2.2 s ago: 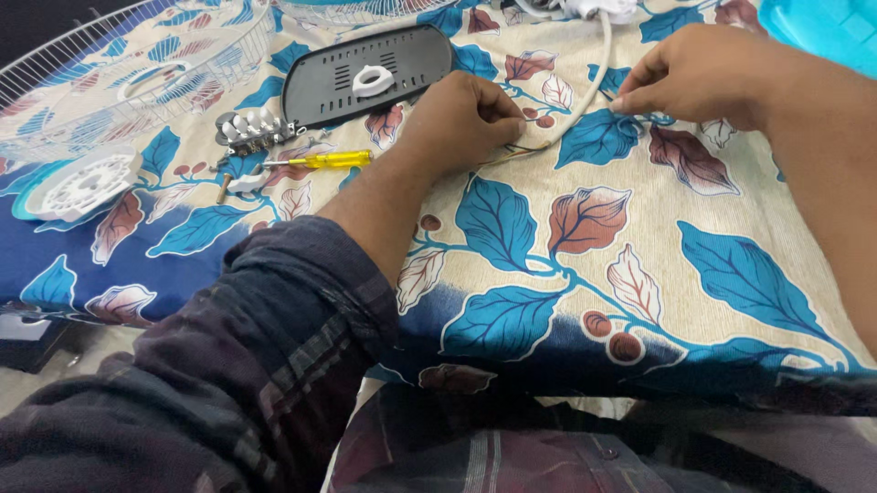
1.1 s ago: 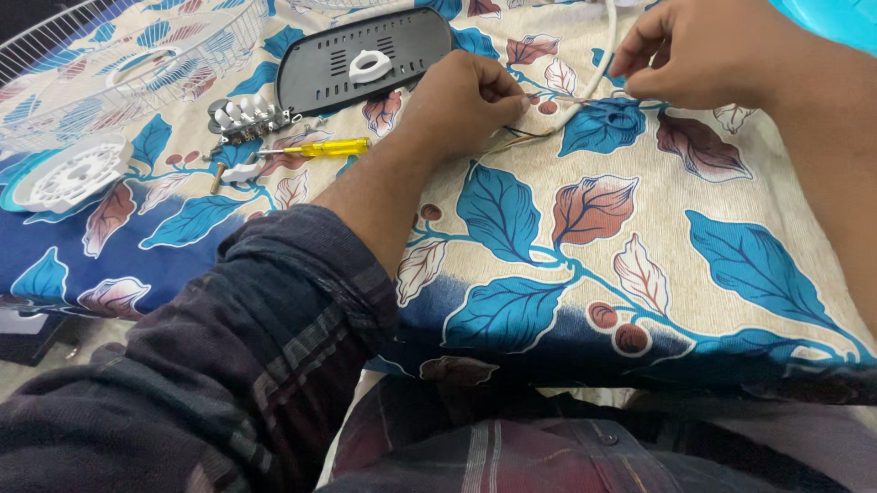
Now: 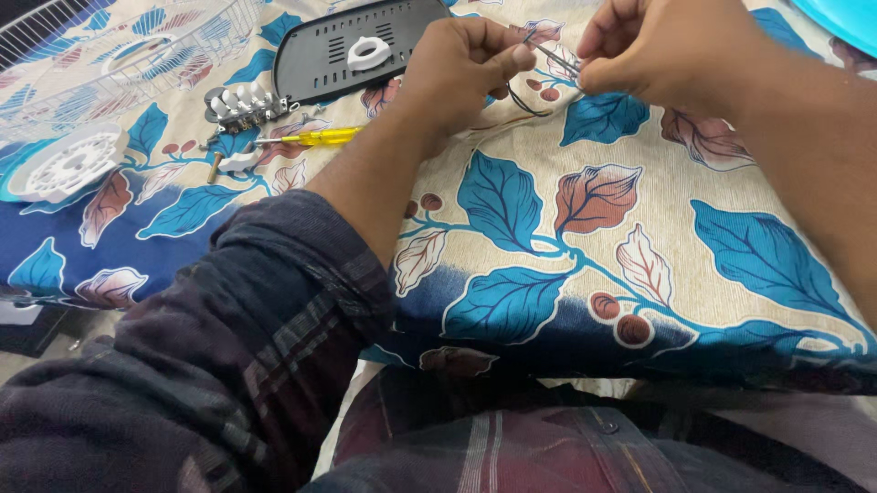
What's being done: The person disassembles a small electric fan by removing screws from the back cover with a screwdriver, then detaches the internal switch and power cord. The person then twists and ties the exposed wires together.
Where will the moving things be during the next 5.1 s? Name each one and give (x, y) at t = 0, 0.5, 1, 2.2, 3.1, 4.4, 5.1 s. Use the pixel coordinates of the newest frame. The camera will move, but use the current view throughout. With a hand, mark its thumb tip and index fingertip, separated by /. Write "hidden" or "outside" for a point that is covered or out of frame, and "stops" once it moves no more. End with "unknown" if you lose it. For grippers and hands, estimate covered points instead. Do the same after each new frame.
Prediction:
small metal scissors: (559, 60) (545, 61) (568, 39) (547, 63) (547, 63) (550, 70) (553, 63)
left hand: (532, 54)/(528, 55) (546, 52)/(534, 57) (522, 33)/(523, 40) (526, 55)/(514, 57) (527, 36)/(525, 53) (531, 50)/(526, 54) (531, 44)/(527, 51)
right hand: (583, 85)/(590, 64) (548, 98)/(554, 71) (561, 63)/(550, 50) (540, 94)/(550, 112) (541, 95)/(546, 109) (545, 101)/(557, 113) (552, 107)/(555, 104)

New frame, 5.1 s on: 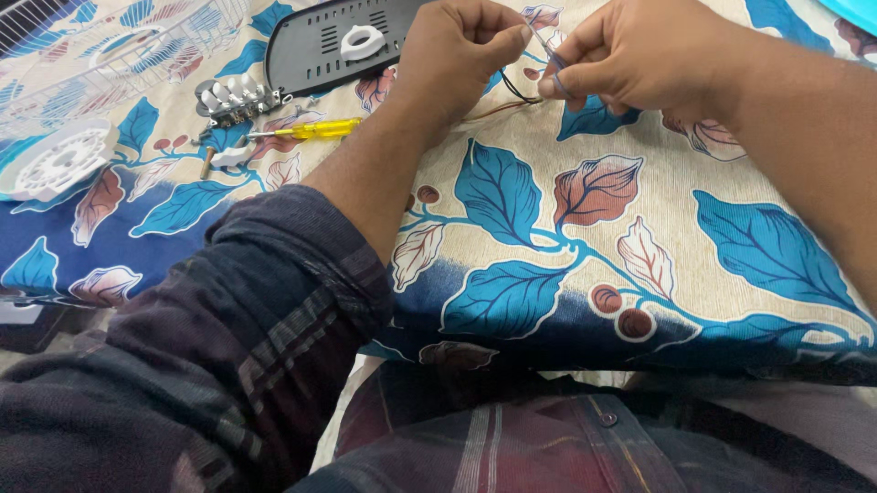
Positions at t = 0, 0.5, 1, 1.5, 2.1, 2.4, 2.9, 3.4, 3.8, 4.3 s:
right hand: (549, 98)/(551, 95) (567, 93)/(556, 83) (567, 86)/(553, 83) (558, 95)/(561, 91) (551, 98)/(560, 100) (541, 98)/(569, 107) (533, 95)/(573, 109) (533, 91)/(569, 110) (531, 91)/(559, 108) (531, 93)/(561, 108)

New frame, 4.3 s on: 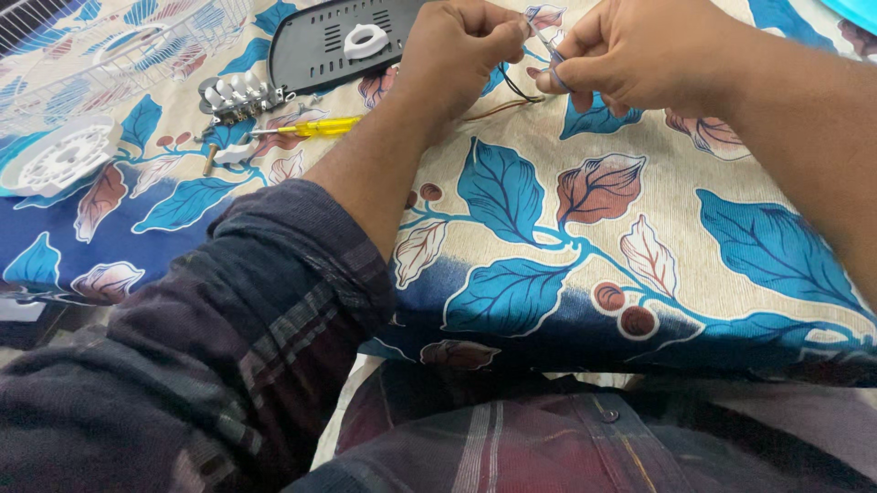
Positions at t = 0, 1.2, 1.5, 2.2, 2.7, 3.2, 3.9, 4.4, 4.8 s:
white power cord with exposed wires: (539, 97) (538, 96) (538, 93) (534, 93) (531, 94) (531, 95) (529, 88) (521, 82) (525, 90)
left hand: (524, 27)/(526, 39) (523, 33)/(521, 44) (529, 31)/(522, 45) (511, 27)/(502, 59) (523, 33)/(517, 40) (526, 33)/(512, 52) (525, 35)/(508, 61) (523, 29)/(506, 57) (527, 34)/(525, 38)
right hand: (536, 88)/(566, 104) (541, 89)/(570, 107) (536, 84)/(569, 108) (559, 87)/(582, 87) (541, 93)/(563, 103) (541, 93)/(566, 101) (542, 92)/(568, 82) (536, 92)/(560, 109) (539, 91)/(559, 116)

